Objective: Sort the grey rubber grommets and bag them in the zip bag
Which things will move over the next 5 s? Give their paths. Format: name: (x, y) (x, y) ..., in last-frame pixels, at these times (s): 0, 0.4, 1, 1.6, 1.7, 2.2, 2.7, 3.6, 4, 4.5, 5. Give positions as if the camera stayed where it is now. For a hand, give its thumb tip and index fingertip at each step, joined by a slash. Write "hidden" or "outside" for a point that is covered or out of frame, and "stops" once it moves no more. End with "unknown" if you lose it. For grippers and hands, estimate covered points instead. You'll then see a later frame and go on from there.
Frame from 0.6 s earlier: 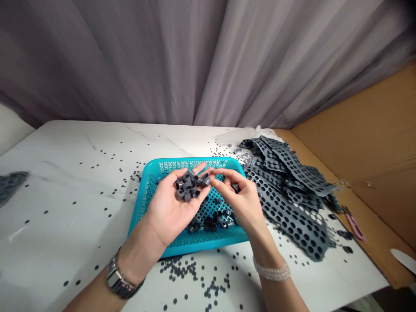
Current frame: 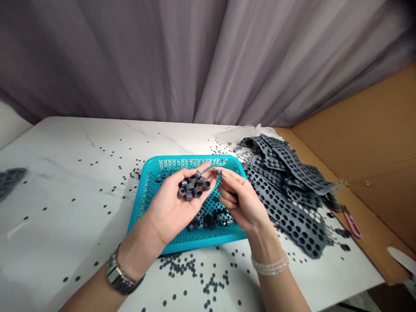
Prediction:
grey rubber grommet: (219, 173) (222, 172) (218, 175) (246, 167) hidden hidden hidden hidden hidden hidden hidden
right hand: (223, 173)/(218, 173) (227, 169)/(230, 185) (219, 179)/(214, 169) (249, 167)/(243, 165) (261, 166)/(256, 168) (208, 189)/(206, 178) (207, 187)/(206, 186) (214, 183)/(210, 178) (224, 176)/(225, 183) (232, 173)/(236, 187) (212, 187)/(209, 176)

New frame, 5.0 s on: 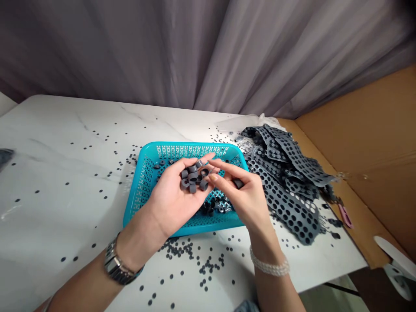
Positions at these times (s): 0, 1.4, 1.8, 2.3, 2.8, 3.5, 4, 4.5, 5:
handful of grey rubber grommets: (194, 177) (185, 173) (186, 175) (192, 175) (195, 179) (188, 175) stops
small bunch of grey grommets: (238, 183) hidden hidden hidden (236, 186) (236, 181) (227, 192) (229, 189) (229, 187)
left hand: (199, 160)/(209, 151) (192, 155)/(200, 145) (196, 159)/(200, 147) (199, 157)/(210, 150) (203, 161)/(212, 153) (196, 159)/(208, 149) stops
right hand: (213, 175)/(209, 163) (207, 173)/(205, 176) (227, 167)/(225, 177) (221, 167)/(215, 158) (214, 176)/(211, 167) (234, 168)/(227, 166) (216, 172)/(216, 171) (212, 174)/(212, 177) (222, 167)/(222, 168)

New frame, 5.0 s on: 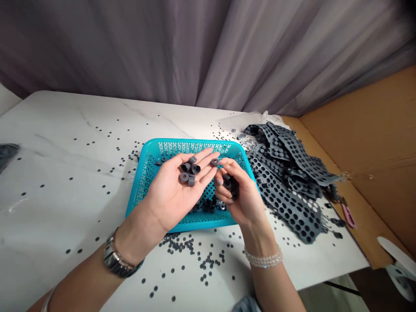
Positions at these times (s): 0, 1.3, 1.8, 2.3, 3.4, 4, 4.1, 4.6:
handful of grey rubber grommets: (189, 171) hidden hidden (157, 160) (177, 165) (186, 168) stops

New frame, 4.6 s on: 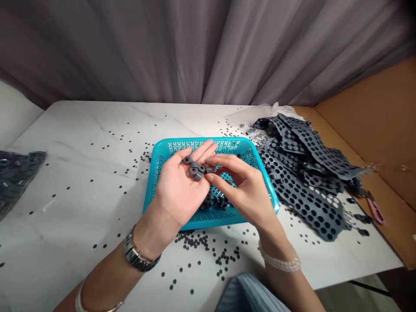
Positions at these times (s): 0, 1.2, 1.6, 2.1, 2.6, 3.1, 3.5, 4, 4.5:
small bunch of grey grommets: hidden (211, 163) (226, 164) (230, 168) (235, 172) (239, 176) (239, 178) (239, 180) (237, 183)
left hand: (194, 148)/(207, 140) (188, 148)/(203, 138) (189, 145)/(206, 136) (198, 146)/(217, 137) (200, 149)/(216, 143) (200, 149)/(217, 142) (199, 149)/(218, 142) (196, 149)/(213, 142) (198, 146)/(217, 135)
right hand: (212, 174)/(205, 164) (215, 169)/(210, 158) (231, 166)/(221, 154) (208, 175)/(199, 164) (225, 159)/(225, 167) (236, 155)/(232, 168) (223, 161)/(220, 163) (239, 154)/(231, 167) (210, 176)/(209, 165)

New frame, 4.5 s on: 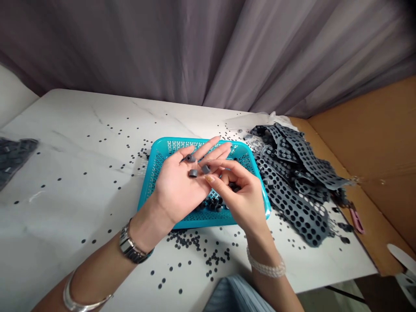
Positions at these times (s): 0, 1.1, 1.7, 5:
left hand: (199, 147)/(218, 138) (205, 153)/(217, 140) (207, 150)/(213, 139) (166, 157)/(178, 147)
right hand: (209, 176)/(208, 166) (205, 177)/(205, 178) (215, 172)/(217, 174) (176, 200)/(176, 157)

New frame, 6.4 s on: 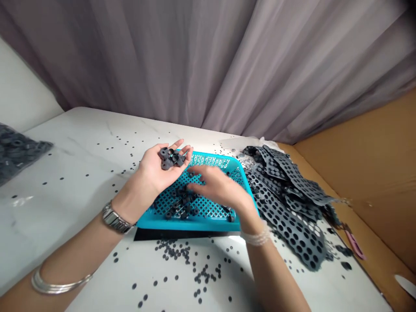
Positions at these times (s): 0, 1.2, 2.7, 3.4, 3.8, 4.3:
handful of grey rubber grommets: (172, 158) (188, 174) (183, 167) stops
grey rubber grommet: hidden hidden (224, 156) (214, 147) (221, 145) (226, 161)
left hand: (172, 146)/(180, 139) (191, 158)/(197, 153) (181, 149)/(187, 142) stops
right hand: (189, 185)/(185, 171) (210, 171)/(199, 152) (226, 147)/(226, 147) (218, 144)/(218, 152) (226, 142)/(220, 147) (203, 155)/(202, 157)

